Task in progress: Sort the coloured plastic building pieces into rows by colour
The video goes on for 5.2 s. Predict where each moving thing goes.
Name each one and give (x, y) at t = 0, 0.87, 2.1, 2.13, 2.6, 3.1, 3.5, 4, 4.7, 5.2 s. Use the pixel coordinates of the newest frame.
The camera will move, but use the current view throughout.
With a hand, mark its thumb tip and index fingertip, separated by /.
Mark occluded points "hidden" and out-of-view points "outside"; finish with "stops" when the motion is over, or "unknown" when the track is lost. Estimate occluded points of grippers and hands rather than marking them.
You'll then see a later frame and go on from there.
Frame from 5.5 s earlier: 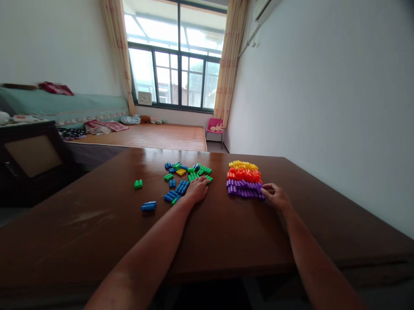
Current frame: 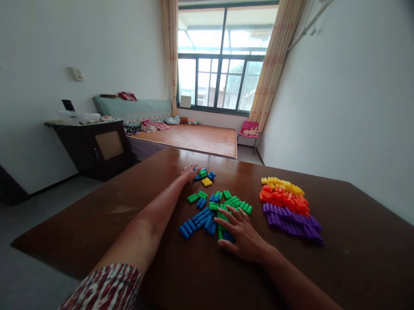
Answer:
yellow building piece: (206, 182) (206, 182) (211, 189) (213, 189) (290, 173) (290, 180) hidden hidden hidden hidden
green building piece: (246, 208) (246, 208) (246, 208) (246, 208) (246, 208) (246, 208) (246, 208) (246, 208) (309, 191) (331, 218)
left hand: (201, 170)/(200, 166) (202, 192)/(206, 188) (199, 186)/(205, 183) (199, 186)/(205, 183) (200, 186)/(206, 184) (200, 187)/(206, 184) (204, 192)/(207, 191) (200, 187)/(205, 185) (199, 186)/(203, 184) (198, 186)/(201, 183)
right hand: (220, 246)/(214, 221) (234, 220)/(227, 213) (211, 193)/(207, 189) (214, 192)/(210, 188) (292, 174)/(293, 174) (283, 173)/(288, 178) (262, 177)/(260, 177) (240, 200)/(237, 194) (308, 193)/(311, 191) (325, 215)/(330, 214)

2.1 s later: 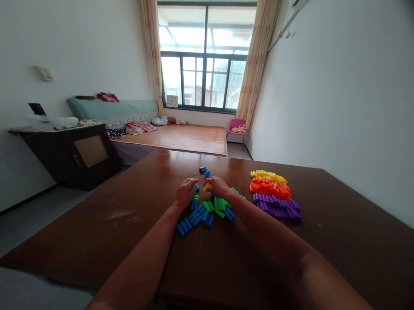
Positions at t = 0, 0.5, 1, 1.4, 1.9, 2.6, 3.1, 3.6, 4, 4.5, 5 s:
yellow building piece: (208, 186) (274, 166) (274, 173) hidden hidden hidden hidden hidden hidden hidden hidden
green building piece: (240, 199) (240, 199) (240, 199) (240, 199) (240, 199) (290, 180) (309, 201) (307, 196) (312, 200) stops
right hand: (208, 189)/(204, 185) (276, 166)/(277, 166) (269, 166)/(273, 171) (251, 171)/(249, 171) (233, 193)/(229, 189) (290, 181)/(291, 179) (304, 199)/(308, 198) (306, 194)/(307, 193) (281, 191)/(276, 185) (260, 191)/(253, 188) (248, 202)/(242, 194)

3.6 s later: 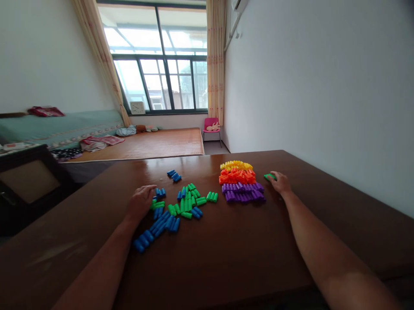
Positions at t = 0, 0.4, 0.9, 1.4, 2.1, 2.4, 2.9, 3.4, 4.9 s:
green building piece: (212, 197) (212, 197) (212, 197) (214, 194) (282, 176) (281, 178) (277, 175) (273, 176) (278, 181)
left hand: (153, 190)/(157, 188) (158, 193)/(161, 192) (158, 192)/(161, 193) (157, 192)/(160, 193) (157, 192)/(159, 192) (156, 192)/(159, 193) (156, 192)/(160, 194) stops
right hand: (269, 175)/(270, 173) (242, 177)/(239, 173) (224, 183)/(219, 181) (217, 195)/(211, 189) (280, 177)/(276, 170) (280, 181)/(282, 174) (276, 178)/(278, 172) (268, 175)/(267, 173) (205, 207)/(199, 204)

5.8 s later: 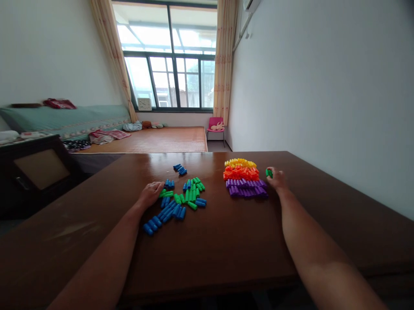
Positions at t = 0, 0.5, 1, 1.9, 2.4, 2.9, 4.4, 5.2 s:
blue building piece: (201, 202) (201, 202) (201, 202) (215, 184) (272, 177) (270, 175) (275, 174) (274, 187)
right hand: (269, 176)/(268, 170) (267, 177)/(264, 175) (227, 176)/(223, 174) (217, 188)/(213, 181) (270, 182)/(268, 178) (267, 176)/(268, 173) (270, 175)/(275, 174) (261, 166)/(261, 166)

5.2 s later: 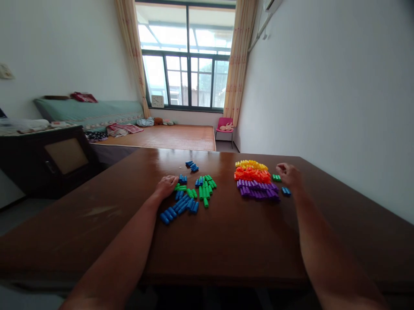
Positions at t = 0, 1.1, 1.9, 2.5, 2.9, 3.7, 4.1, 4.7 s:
green building piece: (212, 183) (287, 172) (287, 184) hidden hidden hidden hidden hidden
left hand: (177, 178)/(179, 182) (177, 178)/(179, 181) (177, 178)/(179, 181) (177, 178)/(179, 182) (178, 179)/(180, 183) (184, 174)/(188, 173) (196, 182)/(197, 182) (200, 190)/(201, 183)
right hand: (274, 169)/(274, 168) (286, 169)/(291, 168) (285, 183)/(289, 183) (273, 170)/(278, 171) (205, 196)/(202, 190) (214, 193)/(211, 182) (212, 190)/(209, 181) (210, 189)/(208, 178)

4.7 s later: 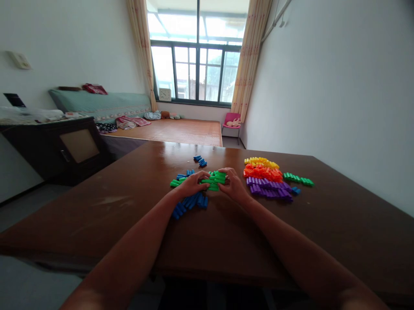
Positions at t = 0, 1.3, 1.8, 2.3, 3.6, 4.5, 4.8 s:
green building piece: (220, 177) (316, 172) (315, 182) stops
green building piece: (207, 182) (199, 176) (201, 175) (210, 178) (237, 209) (284, 155) (295, 175)
left hand: (210, 186)/(211, 178) (203, 177)/(203, 174) (205, 178)/(204, 174) (209, 182)/(209, 175) (182, 165)/(181, 164) (182, 170)/(183, 173) (183, 170)/(183, 173)
right hand: (219, 185)/(218, 173) (307, 170)/(316, 171) (318, 186)/(316, 183) (274, 167)/(271, 163) (240, 215)/(238, 204) (280, 160)/(280, 158) (295, 175)/(297, 176)

